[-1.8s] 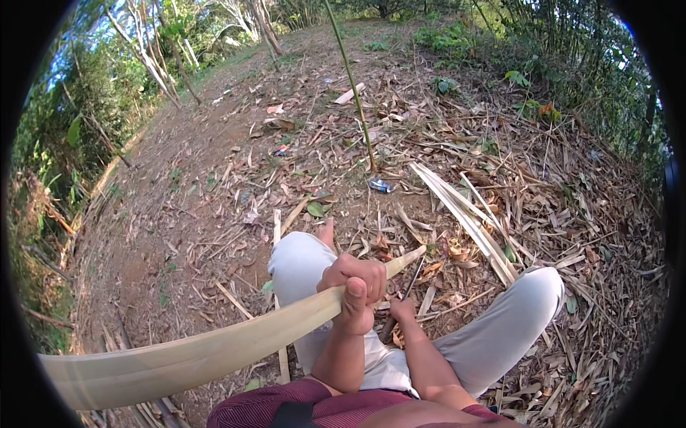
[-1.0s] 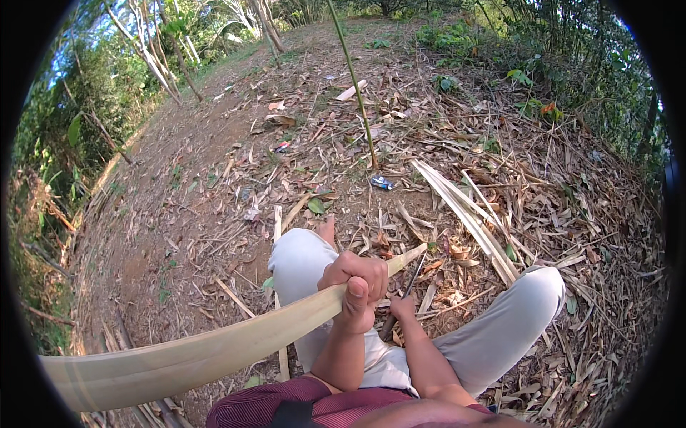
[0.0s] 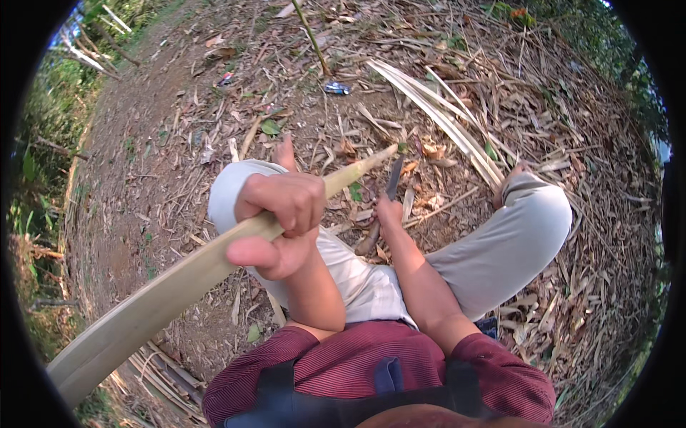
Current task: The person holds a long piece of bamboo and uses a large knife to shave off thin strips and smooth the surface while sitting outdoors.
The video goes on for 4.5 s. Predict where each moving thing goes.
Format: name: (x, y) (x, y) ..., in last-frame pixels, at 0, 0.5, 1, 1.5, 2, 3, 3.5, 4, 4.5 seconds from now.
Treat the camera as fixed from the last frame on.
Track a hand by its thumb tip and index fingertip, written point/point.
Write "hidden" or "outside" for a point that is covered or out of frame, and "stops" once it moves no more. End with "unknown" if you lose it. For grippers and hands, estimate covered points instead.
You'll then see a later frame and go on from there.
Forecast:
long pale bamboo strip: (230, 246) (240, 236) (225, 236) (312, 187) (327, 188) (337, 185) (323, 197) (339, 197) (389, 176)
large wooden-handled knife: (391, 190) (341, 165) (340, 164) (362, 166) (380, 174) (384, 197) (391, 184) (425, 169) (447, 161)
left hand: (225, 272)/(287, 221) (194, 279)/(257, 231) (181, 275)/(243, 232) (181, 261)/(249, 220) (187, 260)/(257, 221) (213, 261)/(275, 223) (152, 280)/(204, 255) (151, 273)/(182, 265) (160, 258)/(185, 256)
right hand: (381, 193)/(376, 203) (357, 200)/(358, 210) (353, 199)/(356, 201) (359, 188)/(354, 200) (375, 179)/(364, 197) (367, 204)/(373, 213) (388, 175)/(376, 184) (420, 168)/(410, 166) (446, 163)/(432, 152)

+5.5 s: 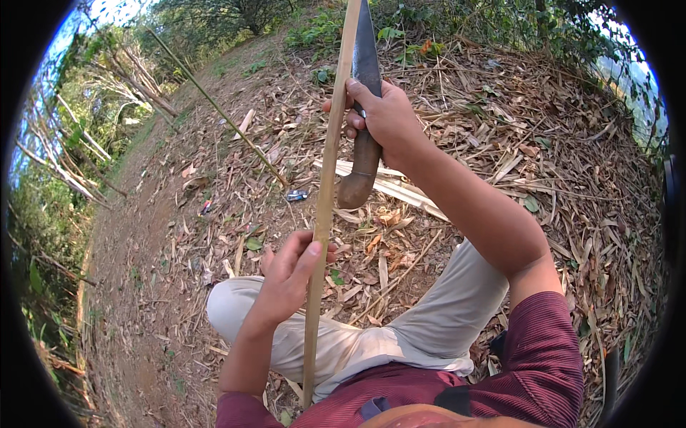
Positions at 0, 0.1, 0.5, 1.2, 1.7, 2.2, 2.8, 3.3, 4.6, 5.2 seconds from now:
long pale bamboo strip: (325, 203) (335, 205) (315, 238) (310, 284) (311, 232) (313, 261) (314, 243) (311, 260) (316, 214) (320, 240)
large wooden-handled knife: (368, 80) (374, 93) (367, 97) (304, 227) (362, 98) (312, 221) (316, 156) (308, 237) (291, 163) (303, 201)
left hand: (308, 244)/(322, 248) (329, 231)/(344, 239) (304, 211)/(333, 217) (311, 228)/(323, 234) (309, 230)/(323, 244) (316, 235)/(328, 234) (322, 237)/(327, 249) (317, 239)/(324, 246) (308, 173)/(327, 190) (317, 188)/(330, 206)
right hand: (353, 81)/(346, 94) (362, 93)/(355, 105) (364, 125)/(363, 130) (335, 208)/(335, 205) (374, 133)/(372, 132) (345, 206)/(345, 204) (357, 176)/(358, 177) (344, 223)/(345, 219) (341, 164)/(342, 155) (343, 186)/(344, 177)

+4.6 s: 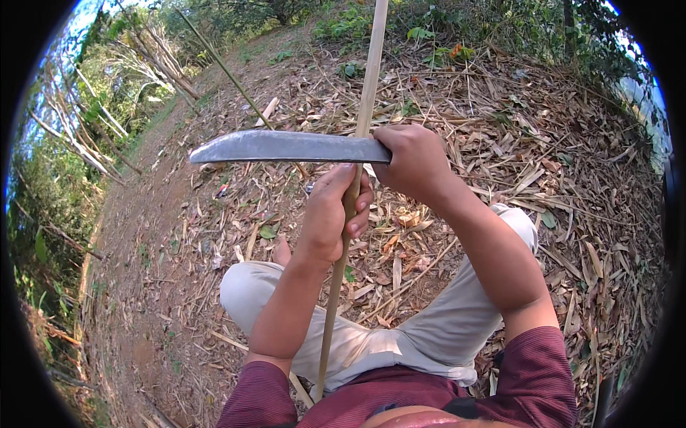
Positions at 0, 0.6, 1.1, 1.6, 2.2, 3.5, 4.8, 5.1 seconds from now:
long pale bamboo strip: (349, 203) (348, 231) (344, 232) (341, 232) (349, 254) (369, 245) (323, 261) (321, 263)
large wooden-handled knife: (327, 149) (334, 189) (336, 166) (341, 167) (407, 96) (432, 87) (319, 176) (317, 176)
left hand: (346, 160)/(363, 180) (351, 178)/(362, 198) (349, 174)/(360, 197) (345, 178)/(354, 203) (350, 180)/(356, 212) (379, 197)/(391, 205) (319, 181)/(347, 183) (322, 179)/(341, 197)
right hand: (378, 156)/(381, 147) (377, 178)/(379, 170) (384, 169)/(383, 158) (383, 153)/(388, 147) (379, 108)/(392, 125) (396, 98)/(405, 110) (339, 192)/(374, 176) (337, 191)/(373, 170)

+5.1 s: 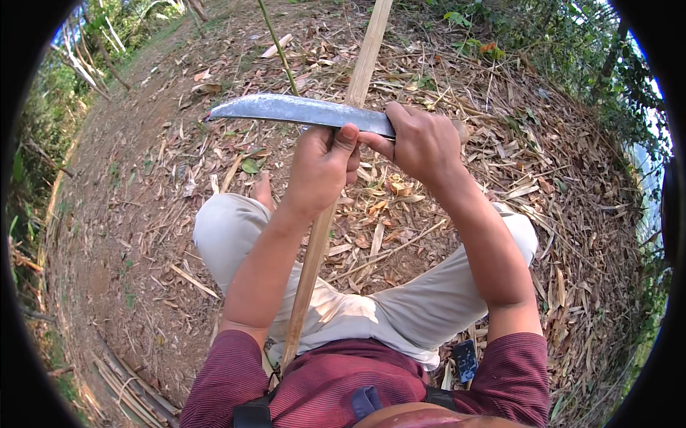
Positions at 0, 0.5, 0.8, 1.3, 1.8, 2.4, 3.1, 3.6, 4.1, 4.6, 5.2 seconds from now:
long pale bamboo strip: (325, 214) (333, 214) (349, 198) (346, 180) (332, 216) (364, 170) (356, 171) (351, 164) (357, 166) stops
large wooden-handled knife: (338, 116) (356, 120) (377, 95) (409, 50) (336, 157) (471, 56) (363, 115) (356, 126) (410, 83) (404, 94) (424, 76)
left hand: (353, 118)/(364, 144) (381, 127)/(384, 136) (396, 141)/(393, 144) (349, 146)/(370, 148) (340, 156)/(349, 166) (356, 177)/(371, 184) (342, 172)/(357, 197) (342, 171)/(349, 199) (349, 179)/(349, 207) (347, 187)/(351, 214) (338, 204)/(343, 232)
right hand: (358, 137)/(400, 127) (373, 135)/(414, 114) (420, 98)/(446, 99) (434, 85)/(451, 120) (341, 177)/(384, 161) (473, 75)/(481, 121) (365, 130)/(401, 140) (362, 145)/(407, 138) (419, 102)/(448, 104) (405, 116)/(442, 123) (435, 93)/(461, 117)

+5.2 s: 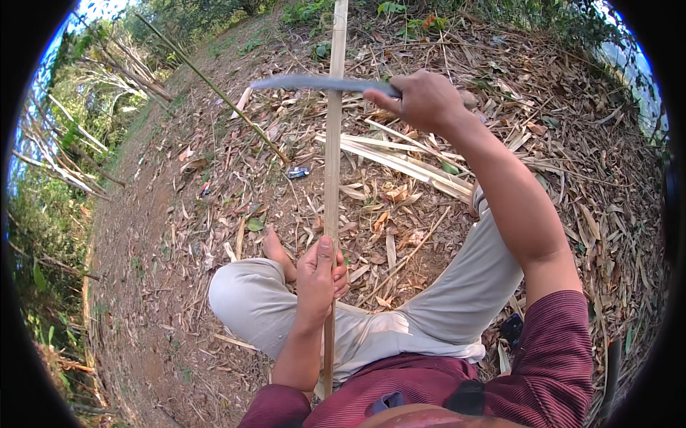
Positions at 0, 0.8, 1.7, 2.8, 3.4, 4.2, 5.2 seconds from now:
long pale bamboo strip: (331, 198) (344, 198) (339, 210) (330, 237) (315, 236) (356, 217) (359, 211)
large wooden-handled knife: (359, 87) (403, 45) (360, 67) (316, 171) (357, 110) (409, 48) (406, 55)
left hand: (325, 238)/(340, 261) (335, 267)/(351, 281) (339, 165)/(354, 179) (329, 174)/(337, 188) (318, 194)/(331, 211) (363, 133)/(380, 154) (369, 144)/(377, 158)
right hand: (374, 99)/(413, 107) (372, 53)/(382, 76) (336, 95)/(373, 122) (332, 185)/(368, 145) (387, 95)/(420, 87) (372, 56)/(379, 76) (370, 72)/(385, 87)

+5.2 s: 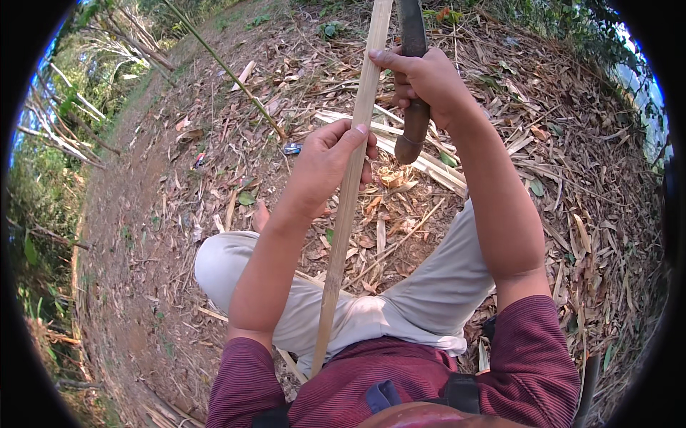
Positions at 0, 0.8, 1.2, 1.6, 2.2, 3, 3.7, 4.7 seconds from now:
long pale bamboo strip: (349, 193) (347, 194) (350, 196) (368, 202) (360, 202) (373, 217) (336, 189) (343, 207)
large wooden-handled knife: (413, 41) (407, 43) (415, 37) (449, 30) (439, 26) (464, 40) (384, 24) (414, 129)
left hand: (365, 126)/(372, 141) (361, 124)/(368, 143) (363, 137)/(371, 150) (372, 158)/(386, 172) (372, 152)/(375, 167) (382, 199)/(390, 206) (324, 141)/(368, 147) unknown
right hand: (374, 55)/(387, 70) (369, 61)/(381, 76) (376, 52)/(391, 66) (410, 31)/(417, 45) (410, 29)/(404, 41) (436, 26)/(434, 32) (379, 41)/(393, 83) (373, 64)/(385, 86)

